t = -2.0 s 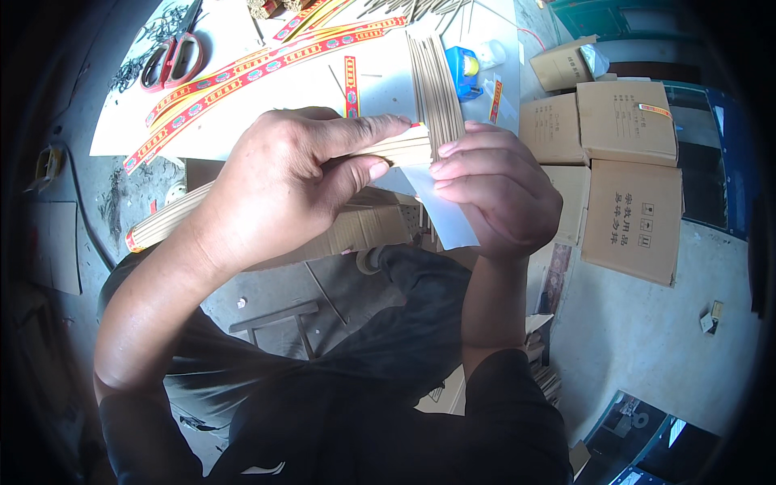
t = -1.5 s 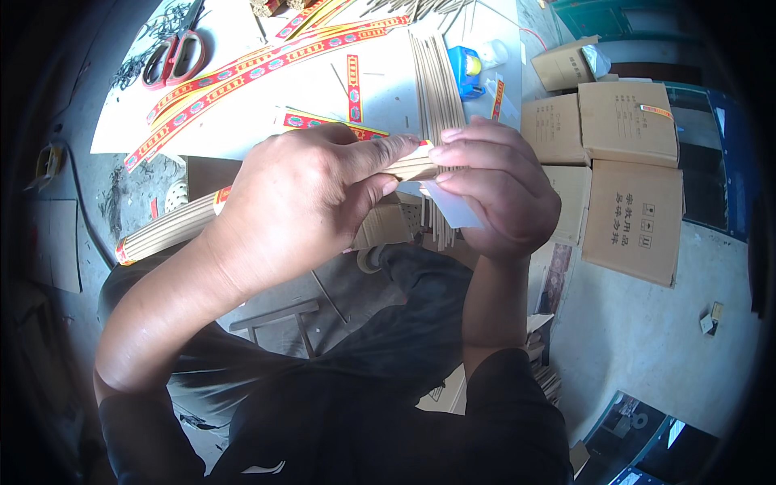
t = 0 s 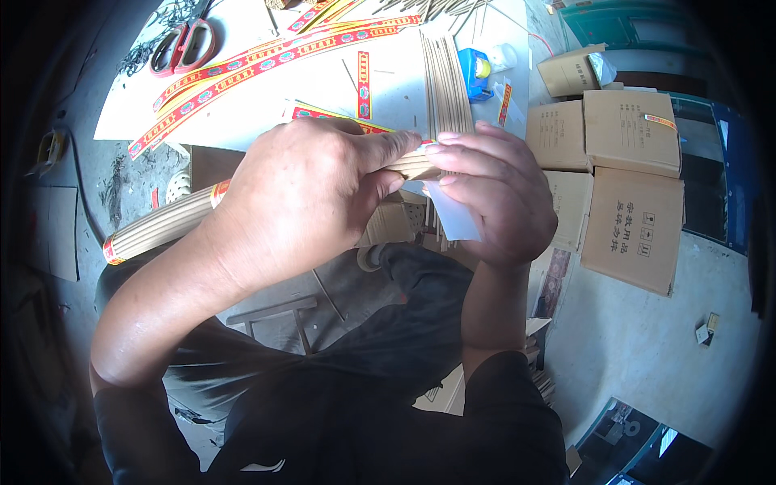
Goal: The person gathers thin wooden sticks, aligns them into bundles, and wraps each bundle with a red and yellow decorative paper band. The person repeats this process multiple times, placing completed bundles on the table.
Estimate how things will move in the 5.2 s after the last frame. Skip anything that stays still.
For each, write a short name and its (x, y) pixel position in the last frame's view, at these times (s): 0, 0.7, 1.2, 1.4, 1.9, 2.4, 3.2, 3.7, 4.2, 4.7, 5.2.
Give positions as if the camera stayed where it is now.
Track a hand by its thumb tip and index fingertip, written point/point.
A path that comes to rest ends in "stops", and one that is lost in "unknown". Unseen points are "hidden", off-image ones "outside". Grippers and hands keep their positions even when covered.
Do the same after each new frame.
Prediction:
banded bundle of wooden sticks: (221, 194) (220, 190) (229, 189) (221, 197) (229, 181) (239, 174) (240, 177) (236, 176) (240, 165) (259, 159) (399, 154)
red and yellow paper band: (450, 209) (446, 193) (430, 174) (418, 179) (429, 160) (432, 157) (420, 171) (407, 172) (405, 170) (410, 185) (428, 126)
left hand: (391, 183)/(403, 152) (385, 187)/(400, 158) (389, 171)/(359, 172) (380, 176)/(354, 186) (378, 180)/(356, 181) (390, 190)/(375, 176) (385, 209)/(391, 164) (377, 205)/(384, 161) (387, 199)/(399, 171) (366, 190)/(427, 168) (403, 154)/(430, 111)
right hand: (434, 177)/(457, 180) (429, 165)/(449, 164) (428, 158)/(446, 161) (421, 162)/(437, 165) (420, 169)/(454, 134) (422, 172)/(449, 128) (426, 160)/(433, 126) (414, 158)/(415, 128) (413, 156)/(406, 133) (415, 146)/(414, 138) (464, 101)/(456, 91)

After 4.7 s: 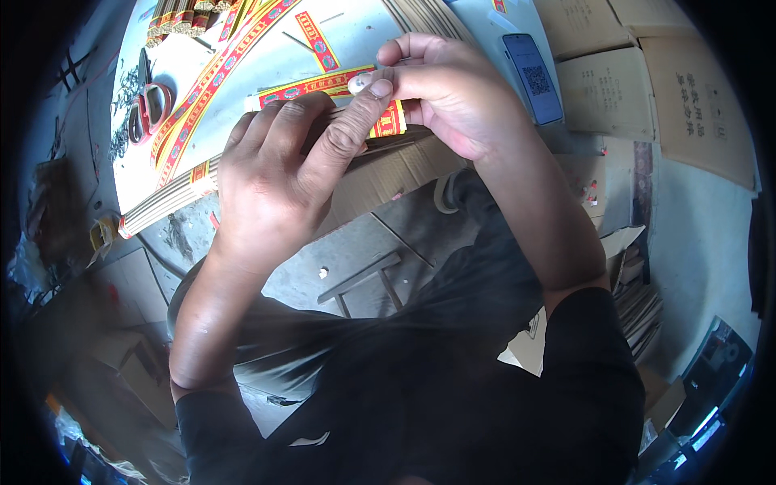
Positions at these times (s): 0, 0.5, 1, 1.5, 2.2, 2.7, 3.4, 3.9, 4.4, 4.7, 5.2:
banded bundle of wooden sticks: (205, 177) (287, 105) (258, 226) (268, 227) (314, 96) (320, 99) (319, 182) (344, 153) (343, 157) (346, 156) (358, 130)
red and yellow paper band: (386, 116) (304, 55) (312, 67) (342, 79) (334, 69) (339, 81) (359, 84) (358, 77) (359, 81) stops
left hand: (343, 143)/(378, 90) (280, 105)/(309, 37) (225, 88)/(335, 80) (251, 77)/(359, 105) (345, 105)/(338, 79) (343, 96)/(373, 112) (330, 83)/(376, 125) (343, 89)/(368, 136) (346, 90)/(351, 158) (346, 89)/(356, 154) (349, 104)/(366, 129)
right hand: (370, 72)/(373, 65) outside (377, 60)/(369, 29) (384, 106)/(403, 71) (380, 95)/(397, 59) (368, 120)/(391, 82) (368, 112)/(404, 79) (375, 106)/(419, 72) (381, 98)/(409, 75) (381, 93)/(415, 75) (384, 104)/(375, 54)

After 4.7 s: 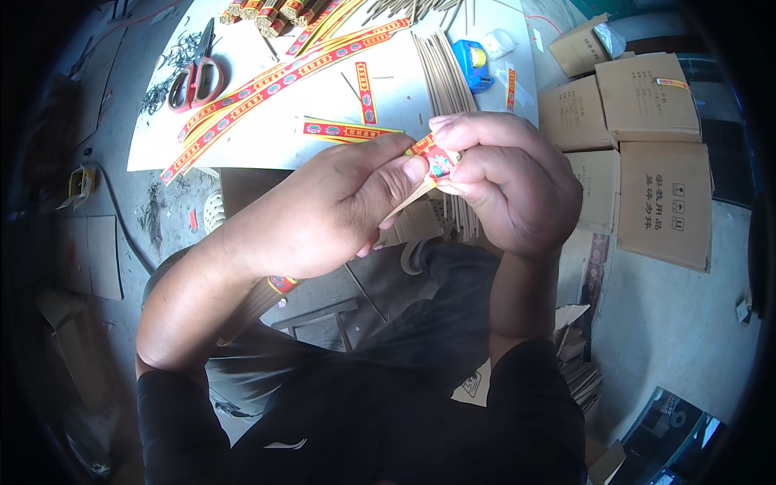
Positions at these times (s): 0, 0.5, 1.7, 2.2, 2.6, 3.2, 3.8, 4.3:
banded bundle of wooden sticks: (406, 202) (415, 187) (300, 189) (301, 194) (300, 196) (300, 203) (298, 255) (291, 268)
red and yellow paper band: (434, 158) (428, 159) (358, 58) (365, 62) (367, 62) (368, 65) (403, 105) (400, 98)
left hand: (429, 160)/(405, 203) (422, 169)/(412, 187) (343, 55)/(360, 88) (353, 60)/(360, 101) (355, 60)/(363, 102) (360, 62)/(369, 105) (404, 122)/(401, 134) (404, 122)/(391, 125)
right hand: (445, 170)/(469, 166) (436, 175)/(449, 143) (482, 76)/(484, 76) (483, 69)/(482, 74) (486, 77)/(482, 78) (482, 89)/(482, 87) (442, 123)/(437, 111) (426, 113)/(428, 105)

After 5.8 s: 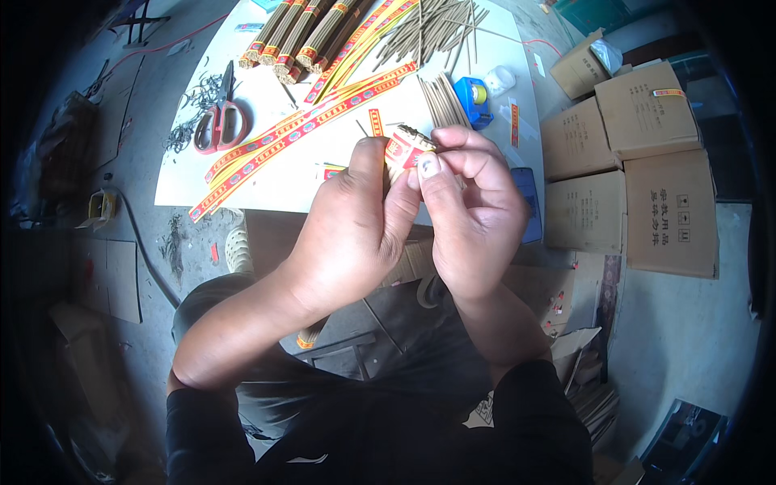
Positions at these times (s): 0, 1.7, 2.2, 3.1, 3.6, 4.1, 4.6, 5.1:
banded bundle of wooden sticks: (315, 327) (338, 309) (350, 239) (385, 74) (437, 173) (450, 201) (453, 210) (446, 199)
red and yellow paper band: (409, 152) (406, 167) (272, 77) outside (564, 124) (567, 138) (536, 124) (516, 117)
left hand: (414, 176)/(390, 160) (389, 168)/(411, 176) (268, 83)/(326, 97) (262, 122)/(285, 151) (378, 232)/(372, 214) (382, 284)/(373, 270) (397, 313)/(384, 292) (399, 300)/(382, 284)
right hand: (425, 170)/(430, 159) (416, 171)/(422, 124) (376, 217)/(419, 158) (356, 36)/(373, 16) (447, 139)/(469, 98) (542, 115)/(536, 106) (531, 96)/(514, 82) (518, 98)/(504, 93)

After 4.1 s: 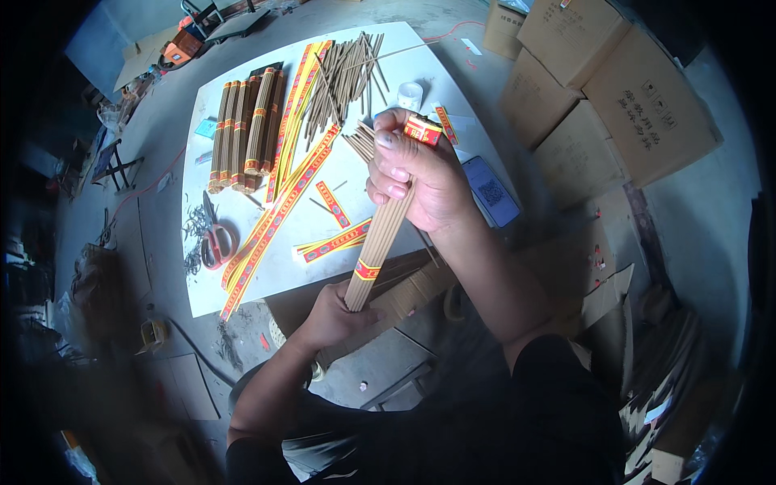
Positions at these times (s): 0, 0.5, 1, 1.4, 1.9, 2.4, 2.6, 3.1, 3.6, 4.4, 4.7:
banded bundle of wooden sticks: (382, 233) (401, 234) (393, 228) (387, 221) (239, 132) (348, 114) (410, 130) (423, 125) (419, 127) (412, 131) (397, 136)
red and yellow paper band: (422, 131) (422, 125) (422, 122) (395, 107) (229, 65) (352, 36) (416, 46) (430, 44) (422, 48) (409, 43) (391, 47)
banded bundle of wooden sticks: (261, 119) (261, 119) (261, 119) (261, 119) (261, 119) (261, 119) (261, 119) (265, 103) (281, 99) stops
left hand: (381, 318)/(369, 309) (397, 337)/(380, 324) (396, 326)/(379, 318) (402, 299)/(391, 285) (262, 174)/(255, 182) (352, 161)/(350, 159) (362, 154)/(354, 165) (272, 135)/(263, 133) (284, 142)/(276, 143) (255, 159)/(231, 147) (245, 161)/(231, 148)
right hand: (385, 132)/(378, 127) (419, 101)/(402, 98) (411, 110)/(400, 112) (360, 169)/(363, 161) (352, 166)/(367, 134) (368, 145)/(369, 140) (395, 136)/(389, 144) (408, 130)/(405, 137) (403, 133)/(402, 140) (395, 142)/(395, 149) (383, 147)/(383, 153)

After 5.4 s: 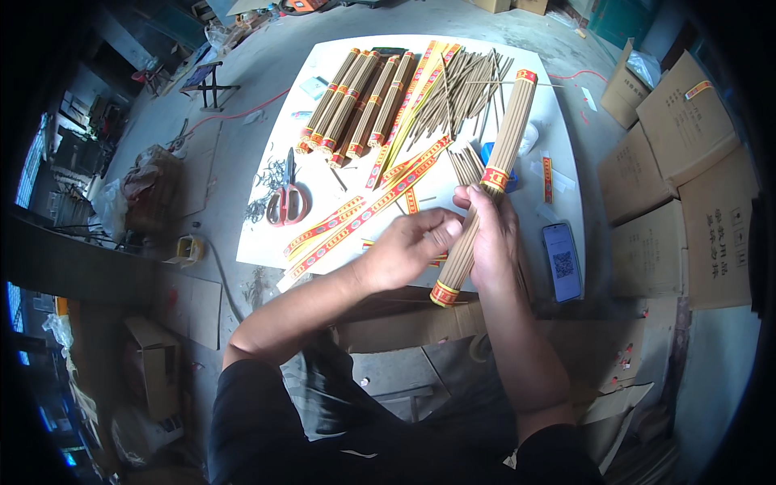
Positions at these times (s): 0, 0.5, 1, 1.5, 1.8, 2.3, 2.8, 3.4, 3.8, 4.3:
banded bundle of wooden sticks: (492, 181) (367, 84) (356, 95) (359, 102) stops
red and yellow paper band: (526, 76) (391, 40) (380, 56) (386, 58) (386, 58) (386, 58) hidden hidden hidden hidden
bunch of loose thin wooden sticks: (468, 167) (468, 167) (468, 167) (468, 167) (468, 167) (486, 228) (481, 220) (502, 223) (506, 223) (513, 213)
stack of short red and yellow paper bands: (404, 256) (404, 256) (404, 256) (404, 256) (404, 256) (404, 256) (393, 255) (377, 242) (385, 243) (389, 241)
left hand: (450, 219)/(455, 217) (355, 128)/(339, 126) (349, 130)/(333, 116) (399, 185)/(391, 167) (442, 246)/(443, 228) (431, 287)/(437, 270) (438, 283)/(449, 263) (420, 258)/(430, 241) (438, 261)/(447, 251) (454, 271)/(464, 256)
right hand: (476, 186)/(467, 186) (471, 184)/(477, 169) (466, 198)/(475, 180) (552, 177)/(548, 165) (559, 187)/(557, 180) (492, 253)/(515, 224) (499, 244)/(514, 233) (514, 240)/(525, 224) (513, 235)/(525, 220) (521, 223)/(528, 232)

